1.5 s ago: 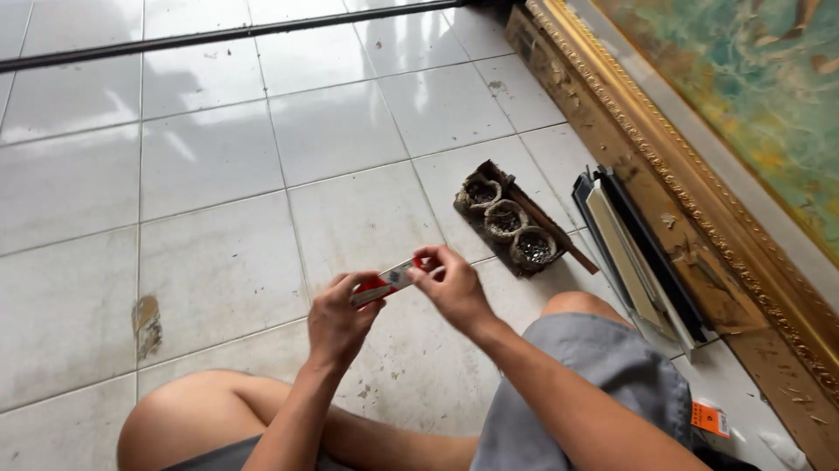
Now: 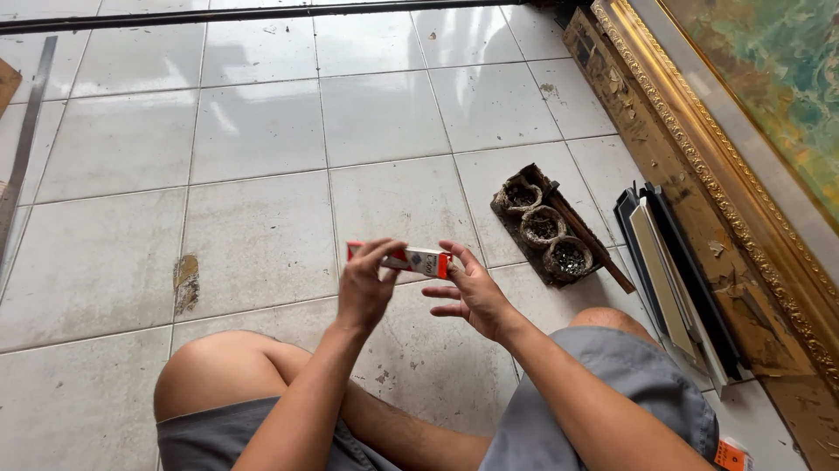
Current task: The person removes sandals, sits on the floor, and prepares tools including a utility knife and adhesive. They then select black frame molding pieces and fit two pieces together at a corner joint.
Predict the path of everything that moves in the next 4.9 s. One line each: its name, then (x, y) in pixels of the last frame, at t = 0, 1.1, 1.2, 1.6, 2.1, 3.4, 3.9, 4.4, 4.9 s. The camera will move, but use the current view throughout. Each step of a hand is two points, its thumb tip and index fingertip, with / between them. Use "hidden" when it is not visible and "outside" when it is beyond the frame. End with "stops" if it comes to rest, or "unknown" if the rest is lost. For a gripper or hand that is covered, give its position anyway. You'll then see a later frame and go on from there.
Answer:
red and white cardboard knife box: (400, 258) (398, 246) (394, 244) (377, 250) (347, 241) (330, 216) stops
red utility knife: hidden hidden hidden hidden (435, 247) (417, 248) (424, 259) stops
left hand: (400, 270)/(407, 247) (390, 246)/(376, 227) (387, 243)/(374, 225) (352, 235)/(349, 238) (318, 237)/(314, 247) (414, 264)/(422, 253) (422, 272)/(430, 264) stops
right hand: (444, 257)/(437, 249) (448, 273)/(438, 259) (449, 268)/(436, 258) (437, 261)/(436, 257) (465, 250)/(462, 245) (420, 276)/(432, 263) (426, 280)/(422, 271) (423, 282)/(423, 263) (420, 272)/(430, 258)

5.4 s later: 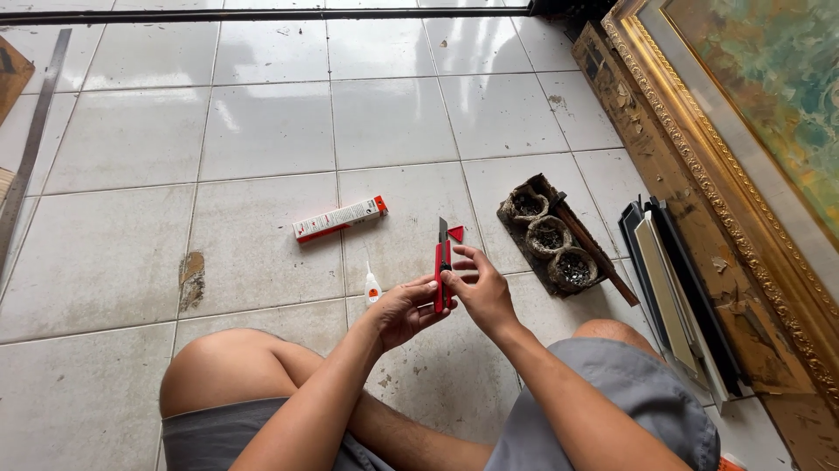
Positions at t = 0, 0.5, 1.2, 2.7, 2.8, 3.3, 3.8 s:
right hand: (440, 271)/(451, 252) (442, 275)/(446, 266) (441, 274)/(453, 275) (437, 274)/(459, 289) (437, 272)/(463, 294) (439, 287)/(458, 292) (436, 269)/(440, 280)

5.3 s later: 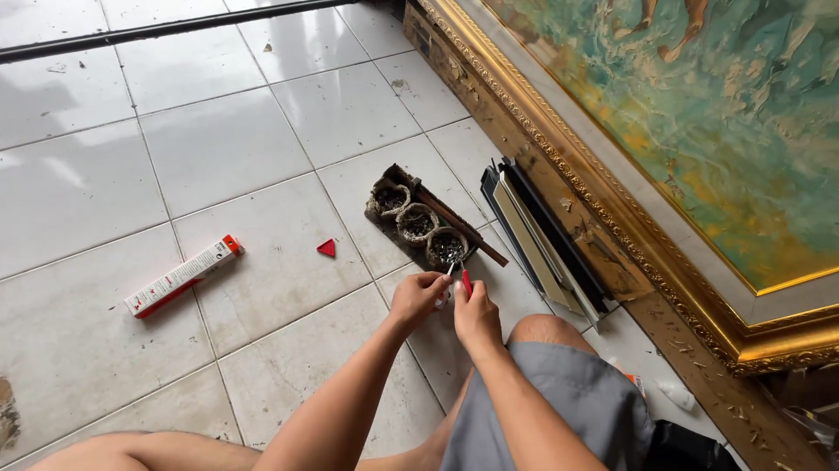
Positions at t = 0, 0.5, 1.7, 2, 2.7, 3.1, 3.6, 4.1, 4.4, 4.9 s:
red utility knife: (467, 284) (458, 276) (458, 279) (457, 278) (473, 277) (452, 322) (440, 327) (435, 330) (433, 331) (418, 332)
small white glue bottle: (444, 290) (441, 293) (442, 294) (442, 294) (441, 287) (402, 276) (392, 292) stops
left hand: (451, 279)/(452, 279) (450, 276)/(449, 276) (448, 274)/(447, 276) (447, 274)/(447, 276) (450, 276)/(447, 275) (412, 280)/(409, 268) (400, 298)/(396, 283) (403, 307)/(392, 275) (405, 310)/(382, 299) (411, 328)/(415, 342)
right hand: (461, 286)/(465, 291) (457, 276)/(455, 292) (456, 276)/(456, 293) (456, 275)/(457, 295) (468, 279)/(470, 281) (444, 312)/(453, 298) (431, 316)/(441, 302) (427, 316)/(441, 299) (424, 316)/(440, 299) (436, 289)/(444, 295)

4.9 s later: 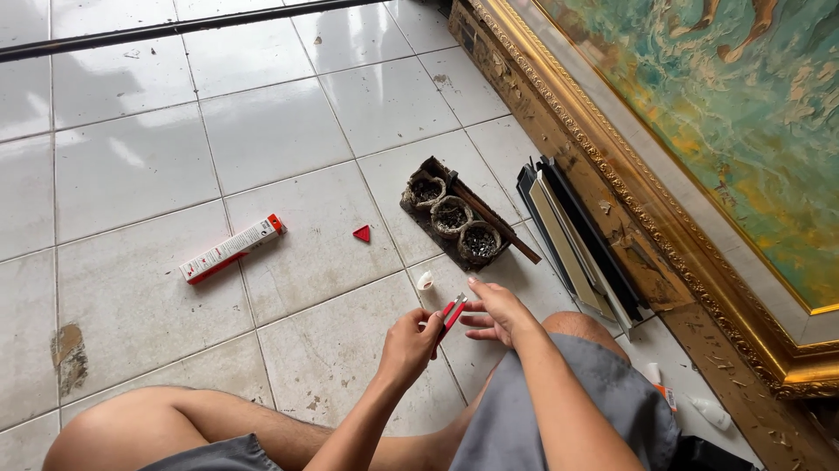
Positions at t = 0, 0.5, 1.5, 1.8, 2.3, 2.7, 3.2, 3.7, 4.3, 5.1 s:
red utility knife: (448, 318) (450, 312) (453, 313) (450, 310) (448, 307) (454, 305) (476, 312) (499, 309) stops
left hand: (441, 314)/(444, 329) (442, 312)/(446, 320) (440, 316)/(444, 322) (439, 312)/(444, 325) (439, 312)/(444, 320) (443, 310)/(449, 319) (476, 330)/(472, 319) (456, 326)/(451, 315) (587, 269)/(575, 275) (601, 255)/(551, 245)
right hand: (468, 280)/(474, 288) (481, 276)/(483, 285) (495, 269)/(493, 279) (482, 268)/(481, 280) (484, 265)/(474, 283) (467, 271)/(475, 282) (525, 260)/(513, 271) (462, 262)/(460, 258) (604, 241)/(609, 229) (597, 261)/(606, 253)

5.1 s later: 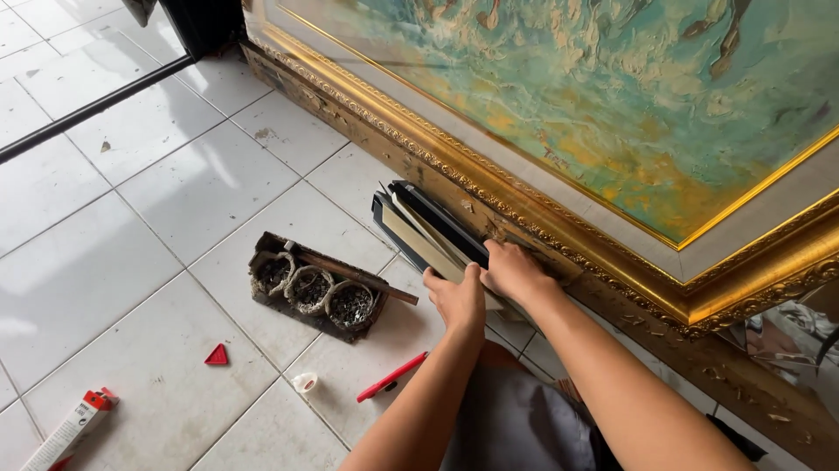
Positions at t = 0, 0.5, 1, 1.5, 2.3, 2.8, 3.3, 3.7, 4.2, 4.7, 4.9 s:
red and white cardboard knife box: (68, 434) (68, 434) (68, 434) (68, 434) (68, 434) (68, 434) (68, 434) (68, 434) (68, 434) (61, 435) (41, 455)
small red triangular plastic piece: (218, 356) (218, 356) (218, 356) (218, 356) (218, 356) (218, 356) (218, 356) (218, 356) (218, 356) (219, 352) (276, 324)
bundle of black and cream frame molding pieces: (446, 249) (463, 264) (386, 229) outside outside outside outside stops
dark tray with three cups of nails: (312, 289) (312, 289) (312, 289) (312, 289) (312, 289) (312, 289) (312, 289) (329, 267) (400, 216) stops
left hand: (475, 266)/(429, 271) (466, 242)/(450, 280) (385, 214)/(359, 246) outside outside outside (116, 385)/(100, 368) (322, 266)/(306, 271) (366, 248)/(342, 242) (74, 451)/(34, 433) outside/(40, 470)
right hand: (482, 266)/(490, 251) (458, 254)/(481, 274) (385, 227)/(397, 238) outside outside outside (262, 341)/(251, 261) (338, 305)/(347, 231) (399, 248)/(406, 190) (225, 358)/(209, 344) (237, 358)/(233, 351)

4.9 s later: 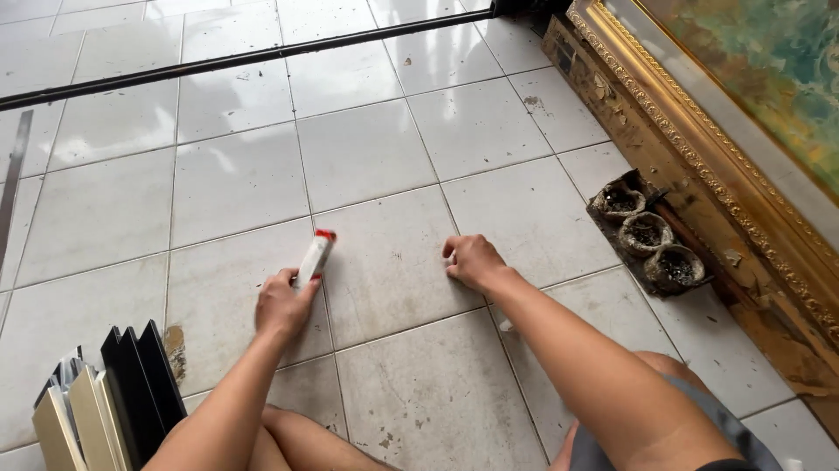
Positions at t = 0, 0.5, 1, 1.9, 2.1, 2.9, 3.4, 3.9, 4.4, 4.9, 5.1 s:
red and white cardboard knife box: (312, 262) (641, 276) (742, 341) (759, 361) stops
red utility knife: (587, 366) (587, 366) (587, 366) (575, 296) (562, 307) (580, 323) (578, 316) (570, 312) (570, 311) (714, 303) (749, 365)
small red triangular plastic piece: (500, 264) (655, 274) (764, 383) (627, 274) (587, 279) (616, 282) (619, 279) (625, 277) (620, 283) (754, 339) hidden
left hand: (316, 283)/(300, 271) (636, 290)/(627, 274) (727, 352)/(697, 344) (590, 300)/(575, 289) (576, 312)/(561, 291) (579, 343)/(575, 310) (570, 339)/(573, 304) (564, 329)/(563, 303) (563, 330)/(566, 302) (734, 311)/(708, 293) (772, 364)/(732, 349)
right hand: (448, 272)/(447, 265) (657, 281)/(667, 261) (767, 391)/(778, 371) (632, 277)/(636, 266) (592, 280)/(593, 273) (622, 281)/(618, 264) (620, 284)/(624, 267) (616, 283)/(627, 259) (610, 284)/(628, 264) (757, 343)/(756, 323) (758, 379)/(763, 362)

